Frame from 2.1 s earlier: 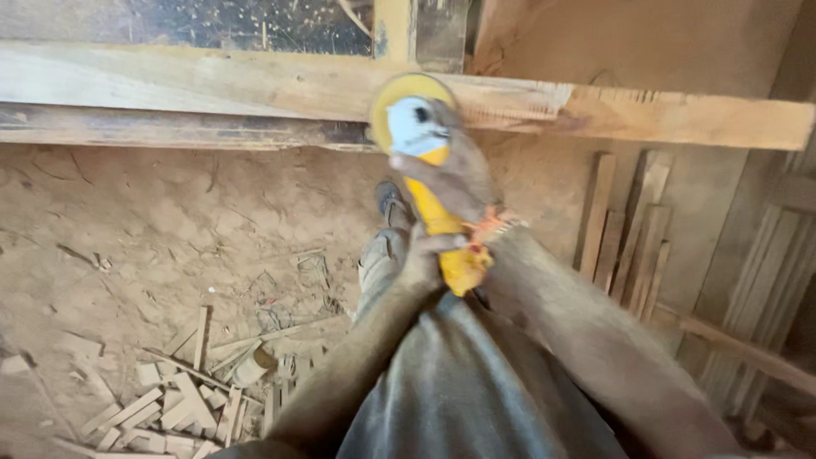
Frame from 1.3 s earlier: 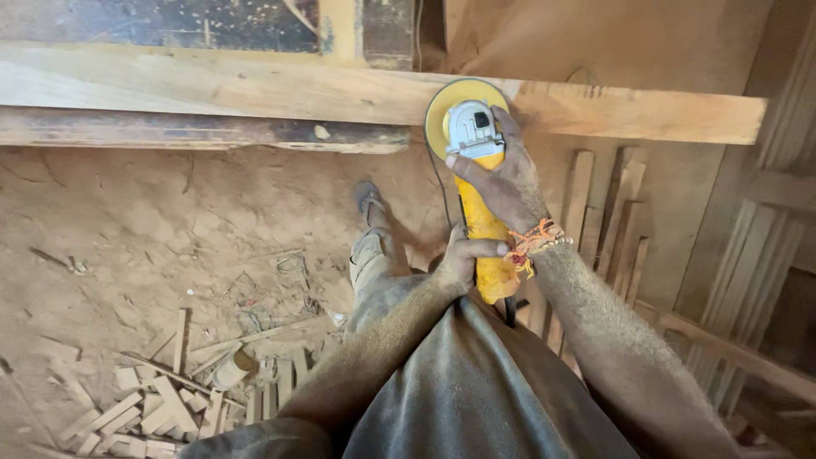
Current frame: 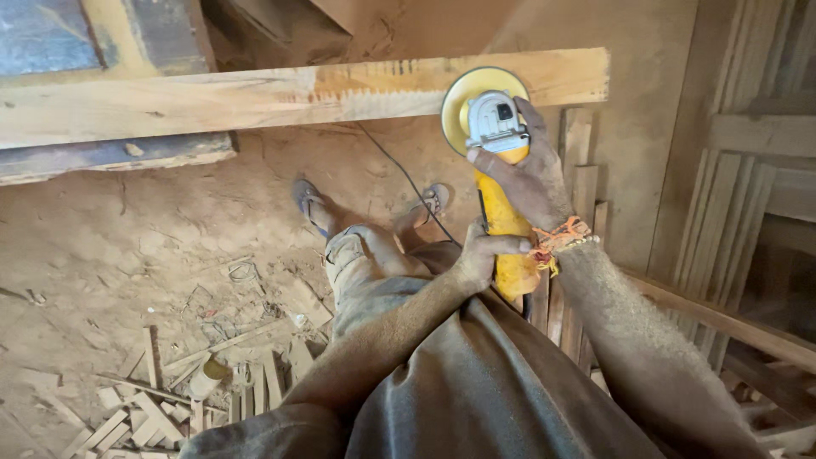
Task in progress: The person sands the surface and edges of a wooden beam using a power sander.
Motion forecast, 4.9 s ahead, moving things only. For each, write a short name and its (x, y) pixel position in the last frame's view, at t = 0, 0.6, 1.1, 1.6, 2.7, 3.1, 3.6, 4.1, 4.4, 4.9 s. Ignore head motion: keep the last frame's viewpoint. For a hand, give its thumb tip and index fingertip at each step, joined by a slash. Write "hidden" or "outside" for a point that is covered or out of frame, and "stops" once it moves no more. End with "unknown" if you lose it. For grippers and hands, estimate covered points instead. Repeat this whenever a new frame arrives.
yellow power sander: (500, 179) (608, 167) (493, 171) (295, 193) (549, 166) (588, 176) (504, 180) (601, 156) (474, 160) (361, 149)
left hand: (523, 246)/(527, 230) (621, 238)/(621, 213) (519, 231)/(519, 211) (336, 241)/(345, 219) (568, 228)/(570, 211) (596, 241)/(596, 216) (505, 249)/(506, 220) (609, 216)/(608, 197) (503, 212)/(504, 197) (399, 196)/(406, 177)
right hand: (475, 156)/(512, 105) (617, 127)/(649, 93) (475, 135)/(514, 88) (245, 175)/(278, 106) (527, 132)/(567, 84) (593, 137)/(626, 109) (503, 146)/(535, 125) (604, 109)/(637, 79) (450, 126)/(485, 77) (314, 123)/(351, 60)

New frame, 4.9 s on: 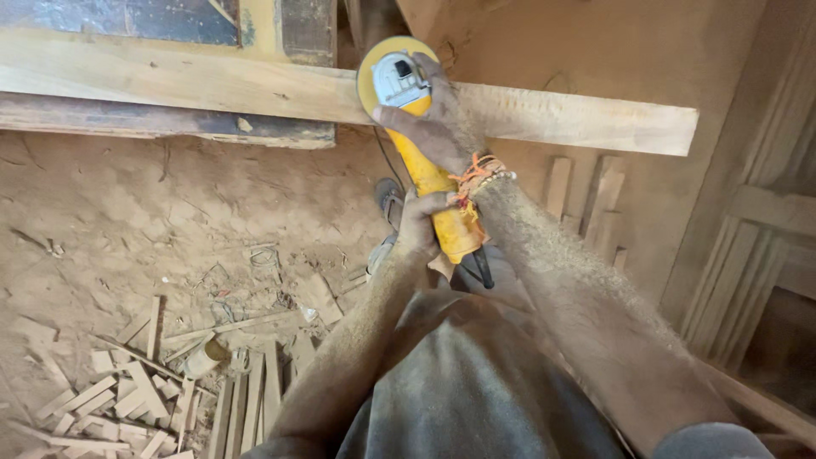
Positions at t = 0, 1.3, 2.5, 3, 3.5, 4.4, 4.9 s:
yellow power sander: (420, 147) (620, 178) (412, 161) (250, 142) (217, 233) (232, 277) (277, 219)
long wooden beam: (293, 92) (293, 92) (293, 92) (293, 92) (386, 80) (344, 110) (313, 153)
left hand: (450, 198)/(458, 181) (629, 236)/(631, 218) (439, 218)/(445, 200) (300, 194)/(303, 168) (283, 277)/(282, 243) (291, 327)/(292, 288) (309, 281)/(316, 251)
right hand: (381, 114)/(423, 58) (616, 135)/(660, 100) (382, 122)/(400, 68) (208, 123)/(227, 43) (531, 154)/(539, 98) (486, 172)/(487, 134) (299, 233)/(332, 163)

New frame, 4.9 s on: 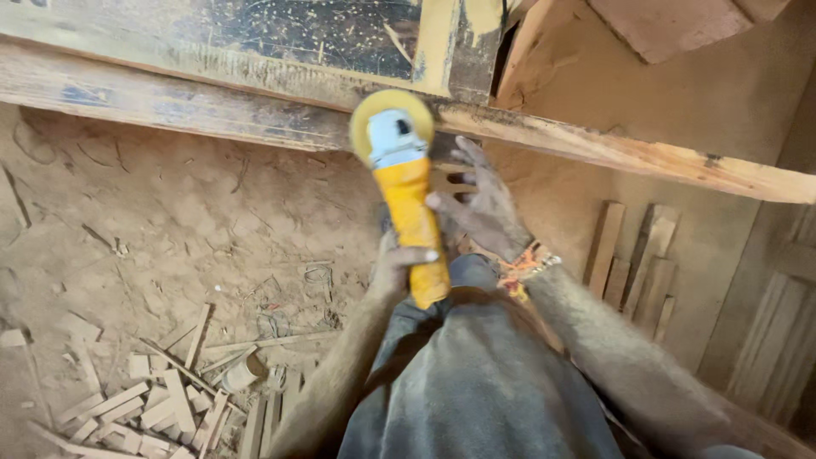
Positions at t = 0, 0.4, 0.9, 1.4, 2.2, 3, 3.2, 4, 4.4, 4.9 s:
yellow power sander: (404, 191) (449, 173) (439, 172) (543, 187) (576, 195) (656, 228) (676, 235) (666, 219) (724, 231) (672, 211)
left hand: (431, 254)/(435, 228) (463, 227)/(468, 211) (458, 231)/(468, 210) (551, 246)/(558, 227) (584, 258)/(588, 240) (651, 291)/(656, 272) (671, 296)/(676, 278) (659, 285)/(660, 262) (718, 292)/(722, 269) (669, 280)/(669, 248)
right hand: (430, 202)/(462, 140) (429, 132)/(471, 104) (412, 144)/(462, 96) (524, 154)/(559, 112) (564, 161)/(610, 126) (662, 191)/(708, 169) (688, 195)/(730, 177) (678, 183)/(714, 161) (746, 193)/(810, 174) (677, 166)/(722, 130)

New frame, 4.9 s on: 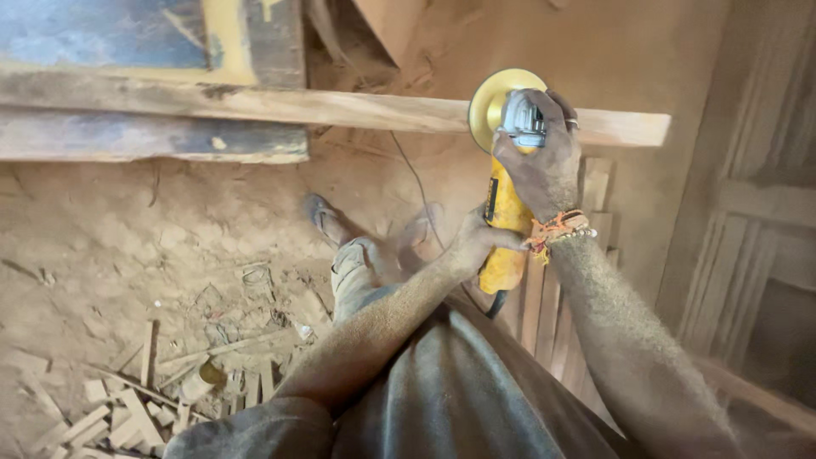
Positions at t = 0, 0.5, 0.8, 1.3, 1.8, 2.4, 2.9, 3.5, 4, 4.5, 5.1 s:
yellow power sander: (510, 181) (376, 175) (285, 170) (272, 161) (253, 150) outside (50, 186) (146, 181) (222, 177) (335, 164) (463, 164)
left hand: (521, 248)/(523, 216) (407, 234)/(412, 218) (328, 224)/(334, 201) (312, 216)/(319, 203) (288, 208)/(295, 185) (29, 216)/(52, 190) (106, 228)/(124, 201) (184, 235)/(203, 202) (256, 228)/(270, 202) (355, 215)/(367, 200) (467, 226)/(472, 204)
right hand: (501, 137)/(530, 96) (350, 136)/(362, 87) (244, 131)/(241, 79) (222, 133)/(260, 76) (207, 114)/(249, 61) outside outside/(5, 82) (66, 149)/(136, 82) (156, 142)/(226, 82) (294, 120)/(345, 77) (472, 126)/(506, 101)

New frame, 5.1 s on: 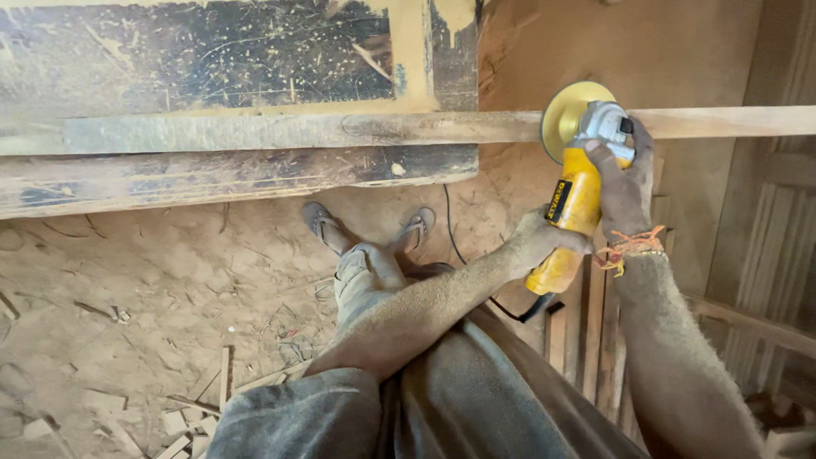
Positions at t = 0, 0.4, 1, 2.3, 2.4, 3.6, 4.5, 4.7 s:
yellow power sander: (578, 186) (504, 185) (353, 182) (368, 184) (353, 189) (245, 216) (392, 208) (427, 203)
left hand: (586, 251)/(586, 227) (518, 249)/(518, 222) (388, 239)/(394, 222) (398, 247)/(401, 216) (384, 251)/(388, 219) (293, 267)/(297, 238) (423, 266)/(424, 237) (452, 262)/(452, 232)
right hand: (592, 147)/(624, 120) (503, 140)/(523, 98) (307, 141)/(319, 92) (339, 144)/(344, 95) (321, 147)/(327, 98) (191, 187)/(192, 133) (365, 173)/(374, 127) (403, 165)/(415, 121)

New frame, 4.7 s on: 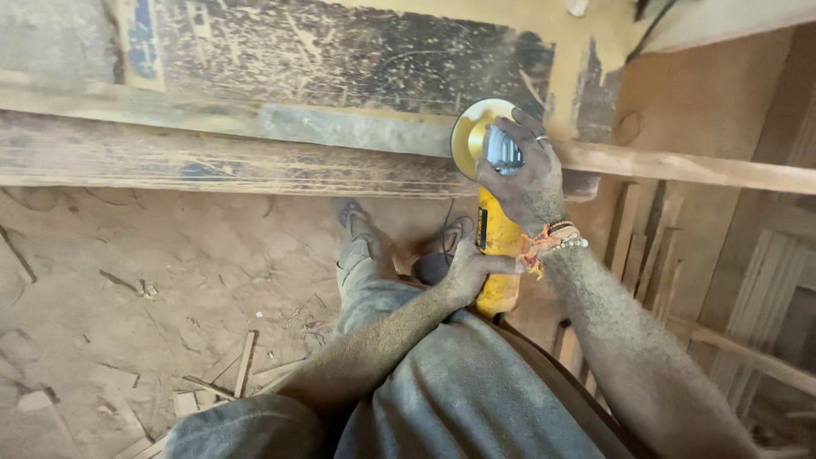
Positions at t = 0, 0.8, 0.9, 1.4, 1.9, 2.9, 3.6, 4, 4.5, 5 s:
yellow power sander: (498, 207) (607, 210) (625, 211) (609, 209) (343, 181) (165, 276) (333, 161) (422, 137) (361, 154) (227, 166)
long wooden beam: (414, 136) (414, 136) (414, 136) (414, 136) (390, 122) (279, 107) (179, 118) stops
left hand: (517, 269)/(516, 238) (613, 270)/(612, 243) (633, 270)/(633, 246) (610, 271)/(608, 249) (402, 245)/(398, 212) (251, 304)/(237, 266) (378, 216)/(372, 189) (457, 191)/(458, 171) (396, 210)/(398, 184) (277, 219)/(283, 190)
right hand: (481, 166)/(499, 123) (609, 161)/(636, 129) (630, 159)/(655, 132) (732, 170)/(742, 160) (448, 181)/(470, 127) (529, 166)/(541, 142) (434, 155)/(469, 89) (390, 107)/(412, 39) (327, 120)/(336, 62) (179, 137)/(171, 70)

